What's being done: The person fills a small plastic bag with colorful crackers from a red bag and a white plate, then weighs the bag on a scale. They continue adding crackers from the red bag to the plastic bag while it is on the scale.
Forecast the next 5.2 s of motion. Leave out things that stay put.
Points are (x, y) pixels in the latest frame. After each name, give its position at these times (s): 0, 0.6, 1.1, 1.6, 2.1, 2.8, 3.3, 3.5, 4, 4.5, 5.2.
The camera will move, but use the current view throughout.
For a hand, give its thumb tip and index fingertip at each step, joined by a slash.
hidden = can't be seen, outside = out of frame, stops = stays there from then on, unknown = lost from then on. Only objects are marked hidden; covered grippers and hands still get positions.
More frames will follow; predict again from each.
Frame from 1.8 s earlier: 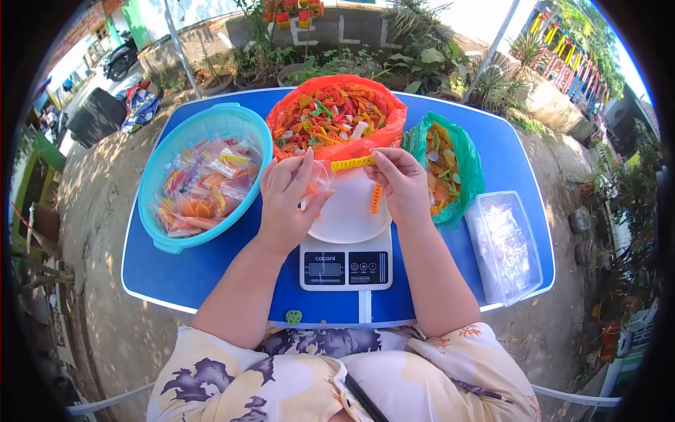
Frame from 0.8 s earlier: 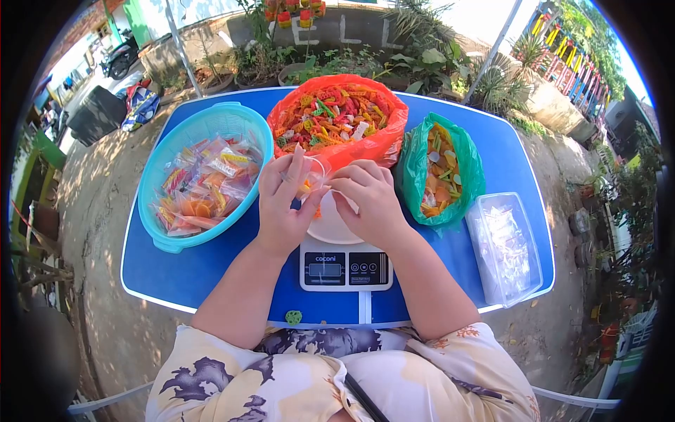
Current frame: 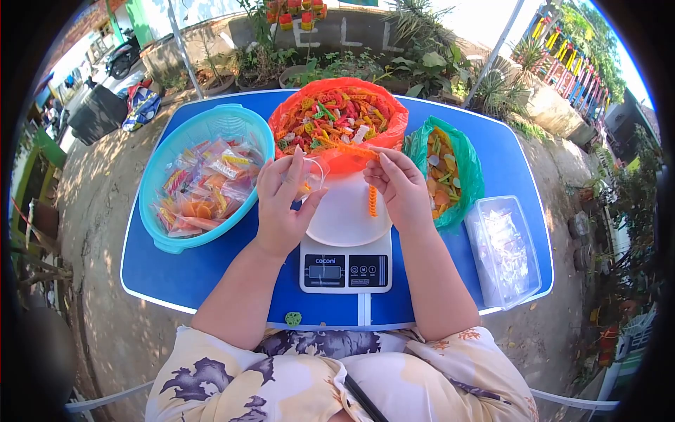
small clear zip bag: (309, 177) (312, 181) (319, 191) (318, 186) (317, 185) (314, 184) (315, 184) (315, 184) (315, 184) (319, 189) (320, 188)
yellow spiral cracker: (305, 189) (308, 191) (316, 196) (312, 194) (311, 193) hidden hidden hidden (312, 191) (315, 194) hidden
orange spiral cracker: (356, 151) (348, 169) (319, 197) hidden hidden hidden hidden hidden hidden hidden hidden
orange spiral cracker: (372, 200) (372, 200) (365, 182) (360, 169) (356, 159) (339, 192) (343, 182) (344, 177) (347, 166) (334, 176) (325, 177)
left hand: (320, 190)/(301, 150) (328, 197)/(308, 152) (335, 205)/(320, 160) (331, 200)/(314, 155) (329, 199)/(313, 155) (322, 193)/(307, 151) (325, 196)/(308, 152) unknown
right hand: (386, 156)/(372, 149) (367, 172)/(371, 156) (339, 192)/(342, 189) (354, 194)/(365, 185) (381, 162)/(378, 153) (356, 186)/(359, 173) (346, 199)/(349, 181) (333, 210)/(330, 193) (362, 173)/(357, 163) (348, 181)/(346, 170) (330, 192)/(330, 181)

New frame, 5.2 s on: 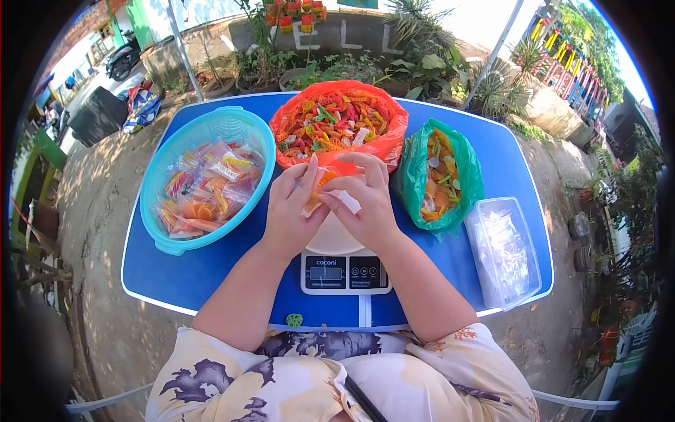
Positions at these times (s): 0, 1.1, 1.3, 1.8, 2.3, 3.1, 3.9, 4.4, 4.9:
small clear zip bag: (321, 190) (335, 192) (335, 192) (327, 184) (315, 169) (325, 164) (334, 173) (337, 174) (338, 178)
yellow spiral cracker: hidden (336, 190) (335, 190) (323, 182) (310, 175) (321, 172) (333, 182) stops
orange spiral cracker: hidden (347, 197) (346, 198) (337, 192) (326, 174) (337, 170) hidden hidden (348, 184)
orange spiral cracker: (326, 179) (328, 194) (327, 194) (317, 186) (305, 179) (313, 175) (327, 186) stops
left hand: (330, 203)/(315, 157) (336, 204)/(331, 167) (335, 207)/(330, 170) (328, 196)/(313, 152) (322, 189)/(293, 143) (330, 198)/(325, 179) (335, 206)/(335, 188) stops
right hand: (331, 194)/(331, 183) (349, 179)/(348, 172) (350, 178)/(349, 172) (341, 185)/(343, 174) (333, 194)/(334, 179) (336, 191)/(336, 180) (340, 185)/(343, 176) (340, 181)/(341, 174) (343, 179)/(344, 172)

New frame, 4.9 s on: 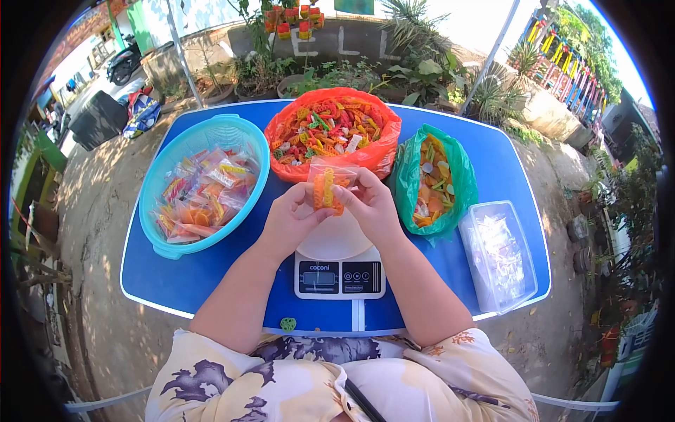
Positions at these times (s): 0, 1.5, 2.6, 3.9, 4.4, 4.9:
small clear zip bag: (330, 185) (329, 211) (327, 211) (328, 208) (340, 204) (339, 207)
yellow spiral cracker: (328, 188) (328, 214) (326, 214) (327, 211) (339, 209) (337, 208)
orange spiral cracker: (340, 190) (338, 217) (337, 216) (337, 212) (351, 210) hidden
orange spiral cracker: (317, 191) (318, 217) (316, 218) (317, 213) (329, 214) (329, 212)
left hand: (330, 214)/(327, 192) (317, 197)/(313, 194) (316, 198)/(312, 196) (310, 192)/(304, 195) (289, 179)/(289, 161) (287, 179)/(285, 157)
right hand: (334, 185)/(335, 178) (332, 198)/(335, 195) (329, 199)/(330, 195) (342, 195)/(344, 193) (359, 176)/(355, 177) (345, 204)/(360, 195)

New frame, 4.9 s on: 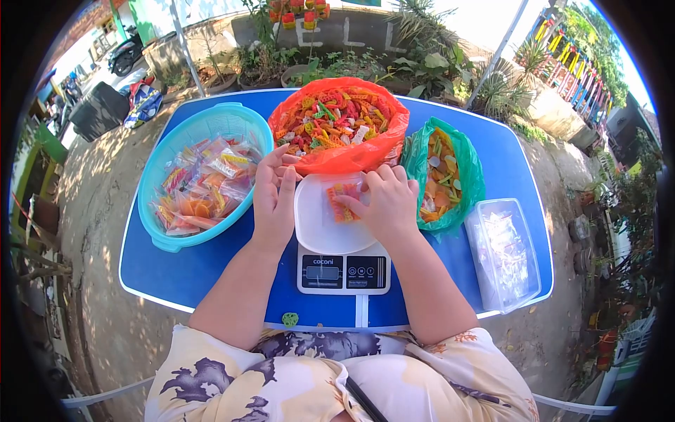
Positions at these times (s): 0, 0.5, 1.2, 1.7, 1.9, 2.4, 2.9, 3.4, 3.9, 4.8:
small clear zip bag: (344, 199) (338, 199) (334, 201) (332, 193) (329, 179) (234, 170) stops
left hand: (291, 170)/(290, 147) (300, 176)/(292, 150) (308, 180)/(298, 153) (291, 172)/(284, 147) (235, 176)/(220, 152) (207, 197)/(185, 170) (319, 184)/(308, 154) (318, 184)/(320, 169) unknown
right hand: (351, 197)/(367, 188) (326, 212)/(338, 198) (334, 209)/(339, 201) (339, 207)/(331, 192) (324, 186)/(319, 171) (260, 182)/(247, 173) (352, 163)/(344, 149) (346, 131)/(340, 124) (339, 133)/(336, 124) (344, 138)/(346, 131)

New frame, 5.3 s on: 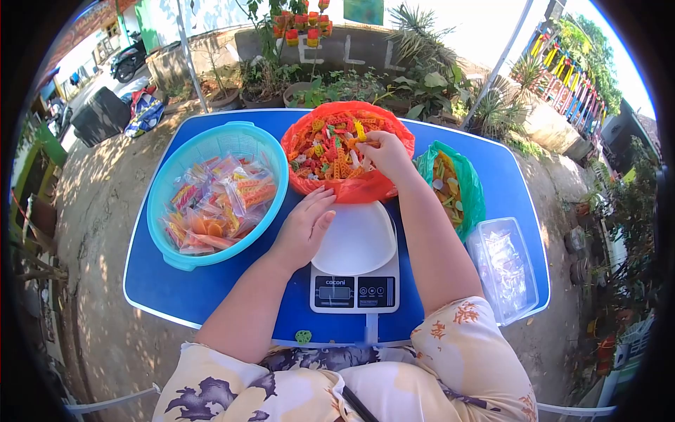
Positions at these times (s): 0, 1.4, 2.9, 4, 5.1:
left hand: (333, 214)/(333, 197) (332, 214)/(333, 199) (310, 201)/(328, 193) (313, 203)/(327, 192) (330, 214)/(333, 196)
right hand: (355, 149)/(361, 143) (335, 158)/(343, 151) (324, 244)/(332, 229) (341, 165)/(337, 157) (361, 237)/(356, 221)

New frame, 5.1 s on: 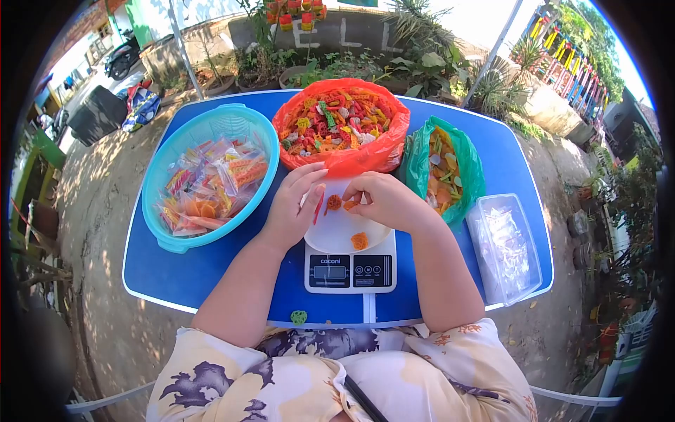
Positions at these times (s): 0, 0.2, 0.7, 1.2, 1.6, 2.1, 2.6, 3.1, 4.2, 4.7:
thin red stick cracker: (319, 209) (319, 209) (319, 209) (319, 209) (319, 209) (319, 209) (319, 209) (320, 216) (367, 212) (367, 212)
orange lattice cracker: (351, 205) (343, 178) (339, 179) (347, 182) (364, 221) (364, 221) (364, 221) (364, 221) hidden hidden
orange lattice cracker: hidden (329, 186) (319, 186) (316, 186) (323, 182) (350, 190) stops
left hand: (322, 188)/(324, 171) (321, 188)/(321, 167) (325, 191)/(329, 186) (322, 189)/(326, 185) (318, 183)/(327, 177) (314, 182)/(314, 166) (304, 178)/(308, 155) (307, 180)/(311, 162) (438, 224)/(449, 198) (453, 235)/(461, 210)
right hand: (354, 211)/(349, 195) (343, 187)/(341, 176) (337, 192)/(337, 180) (337, 192)/(339, 181) (340, 188)/(336, 172) (369, 177)/(353, 163) (326, 218)/(313, 204) (338, 208)/(337, 201) (503, 211)/(499, 208) (507, 225)/(503, 219)

